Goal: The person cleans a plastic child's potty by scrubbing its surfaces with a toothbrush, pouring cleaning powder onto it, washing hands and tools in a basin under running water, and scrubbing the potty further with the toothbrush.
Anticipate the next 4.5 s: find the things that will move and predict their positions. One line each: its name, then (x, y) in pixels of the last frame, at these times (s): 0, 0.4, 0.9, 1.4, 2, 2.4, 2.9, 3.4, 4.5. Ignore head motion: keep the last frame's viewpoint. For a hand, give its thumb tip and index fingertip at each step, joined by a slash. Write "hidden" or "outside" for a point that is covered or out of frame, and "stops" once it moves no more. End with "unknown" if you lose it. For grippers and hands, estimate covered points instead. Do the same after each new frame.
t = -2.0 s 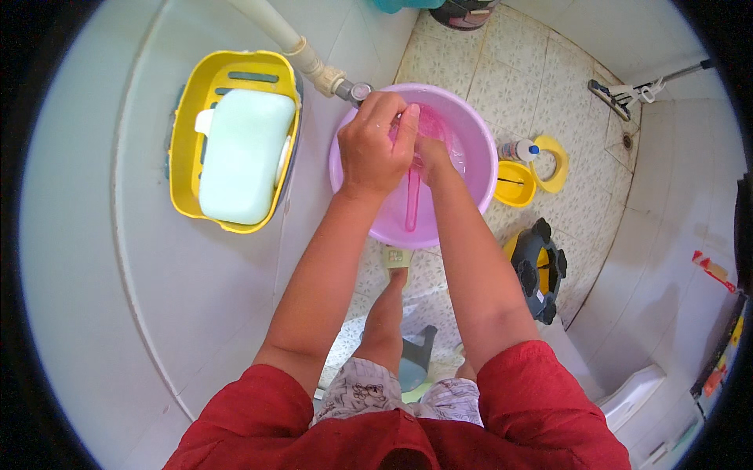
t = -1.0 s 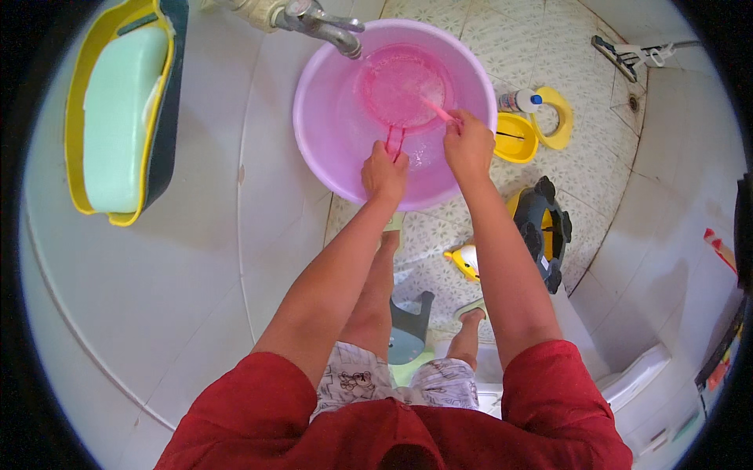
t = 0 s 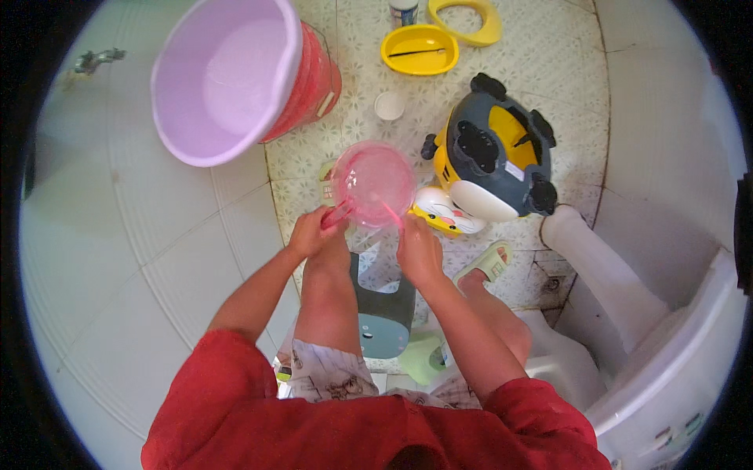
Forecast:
pink toothbrush: (394, 215) (393, 168) (412, 174) (422, 170) (483, 190) (492, 193) (490, 195) (497, 201) (505, 209)
translucent pink water ladle: (373, 184) (394, 154) (401, 149) (395, 154) stops
left hand: (336, 222)/(329, 213) (356, 178)/(353, 169) (368, 172)/(363, 162) (385, 148)/(383, 142) (434, 223)/(434, 217) (471, 200)/(480, 187) (459, 190)/(473, 173) (451, 183)/(469, 169) (481, 162)/(482, 147)
right hand: (405, 229)/(407, 220) (399, 181)/(401, 173) (417, 182)/(424, 173) (429, 181)/(430, 183) (481, 209)/(484, 204) (486, 208)/(483, 204) (483, 214)/(483, 206) (488, 216)/(489, 212) (500, 229)/(505, 213)

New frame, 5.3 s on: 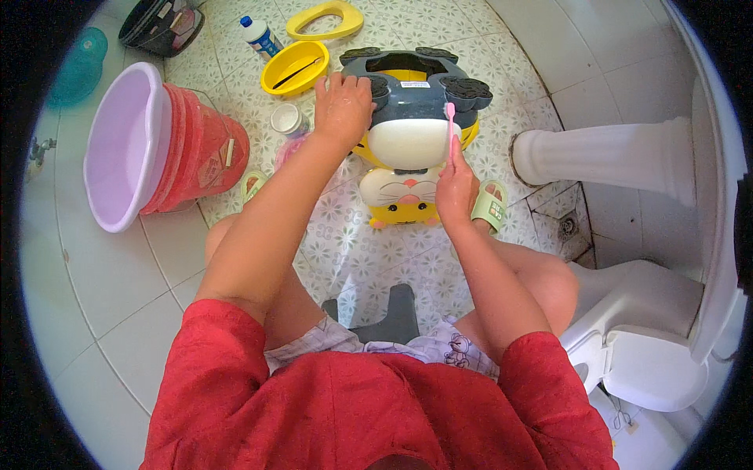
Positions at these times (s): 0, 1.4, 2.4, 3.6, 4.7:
pink toothbrush: (451, 132) (449, 137) (425, 131) (405, 137) (406, 132)
left hand: (369, 102)/(361, 89) (375, 132)/(378, 94) (379, 128)/(390, 101) (357, 119)/(372, 102) (361, 121)/(375, 98)
right hand: (438, 167)/(443, 131) (474, 170)/(452, 134) (460, 150)/(439, 131) (422, 181)/(413, 135) (437, 163)/(417, 128)

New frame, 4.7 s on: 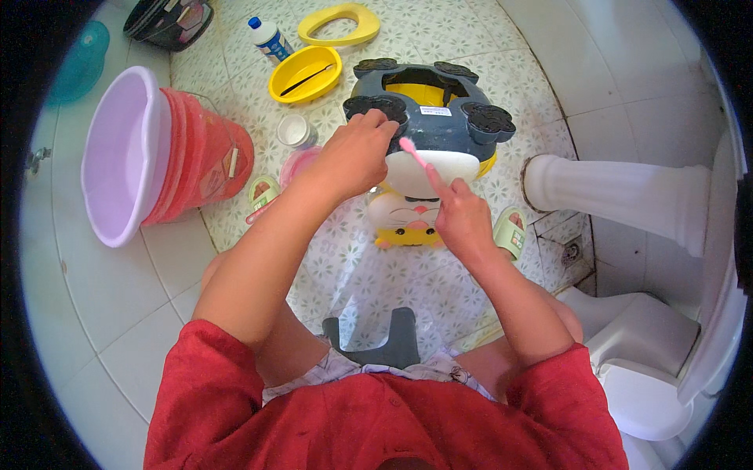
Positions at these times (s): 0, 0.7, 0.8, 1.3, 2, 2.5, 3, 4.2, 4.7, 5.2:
pink toothbrush: (422, 162) (423, 166) (421, 170) (442, 149) (423, 162) (436, 151) (443, 147) (443, 142) (426, 157) (413, 175)
right hand: (452, 198)/(435, 160) (449, 202)/(433, 164) (447, 203)/(431, 165) (448, 203)/(444, 154) (438, 209)/(434, 160) (453, 197)/(437, 157) (453, 197)/(445, 153) (440, 200)/(445, 147) (434, 210)/(432, 159) (443, 203)/(420, 168)

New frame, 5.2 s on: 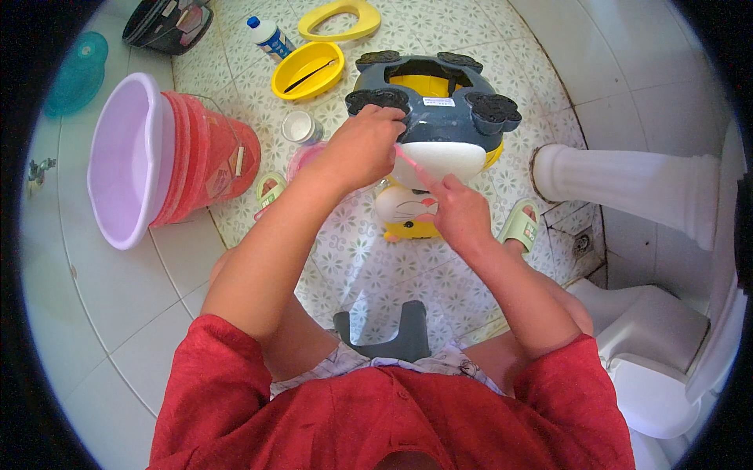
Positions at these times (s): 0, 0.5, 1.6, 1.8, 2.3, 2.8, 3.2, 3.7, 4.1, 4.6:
pink toothbrush: (416, 168) (443, 139) (422, 162) (438, 144) (457, 136) (455, 135) (455, 132) (440, 141) (432, 153) (429, 151)
left hand: (383, 142)/(399, 130) (383, 144)/(401, 125) (382, 145)/(400, 126) (383, 144)/(400, 126) (386, 143)/(401, 127) (385, 142)/(400, 128) (383, 144)/(400, 128) (386, 149)/(398, 133) (390, 157)/(397, 129) (389, 156)/(399, 130)
right hand: (447, 196)/(423, 161) (452, 192)/(446, 139) (452, 195)/(430, 158) (461, 187)/(441, 151) (457, 191)/(454, 140) (459, 194)/(455, 140) (469, 183)/(456, 136) (451, 196)/(441, 147) (455, 192)/(435, 152) (455, 194)/(443, 146)

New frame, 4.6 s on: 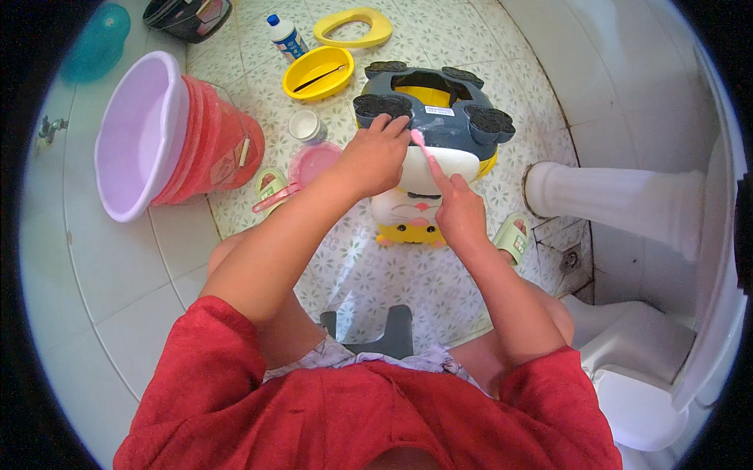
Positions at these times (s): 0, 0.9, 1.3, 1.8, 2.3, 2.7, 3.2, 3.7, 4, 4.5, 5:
pink toothbrush: (428, 156) (447, 148) (444, 148) (457, 144) (455, 145) (454, 144) (437, 154) (437, 162) (432, 166) (440, 166) (464, 165)
left hand: (391, 157)/(402, 134) (395, 156)/(405, 138) (397, 148)/(411, 124) (398, 152)/(411, 128) (396, 152)/(408, 129) (397, 153)/(409, 129) (410, 156)/(422, 140) (402, 170)/(415, 148) (401, 168)/(414, 148) (400, 148)/(412, 130) (396, 149)/(410, 128)
right hand: (449, 199)/(442, 153) (452, 203)/(447, 152) (439, 211)/(448, 151) (437, 201)/(459, 146) (439, 210)/(458, 148) (439, 208)/(457, 148) (441, 215)/(448, 155) (429, 220)/(450, 158) (430, 217)/(446, 159) (429, 218)/(447, 163) (443, 216)/(467, 163)

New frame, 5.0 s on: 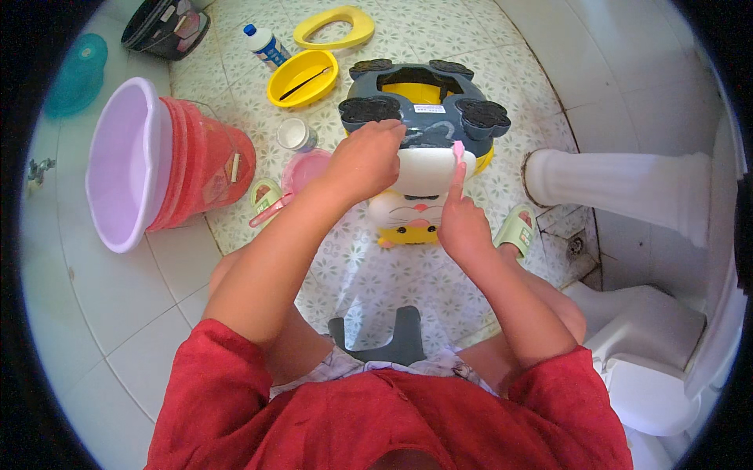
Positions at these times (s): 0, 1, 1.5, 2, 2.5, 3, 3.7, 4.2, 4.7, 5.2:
pink toothbrush: (459, 162) (431, 161) (456, 157) (453, 158) (429, 164) (465, 158) (442, 157) (471, 160) (466, 157) (455, 160)
left hand: (386, 153)/(398, 130) (385, 156)/(399, 130) (383, 156)/(399, 130) (396, 163)/(413, 135) (396, 163)/(412, 132) (394, 164)/(409, 132) (397, 166)/(414, 134) (398, 167)/(417, 135) (402, 168)/(422, 137) (405, 172)/(425, 141)
right hand: (441, 217)/(462, 160) (427, 215)/(447, 160) (438, 214)/(464, 155) (434, 211)/(460, 155) (423, 221)/(443, 155) (437, 218)/(466, 153) (435, 217)/(460, 153) (442, 210)/(470, 154) (441, 207)/(469, 152) (434, 212)/(465, 153)

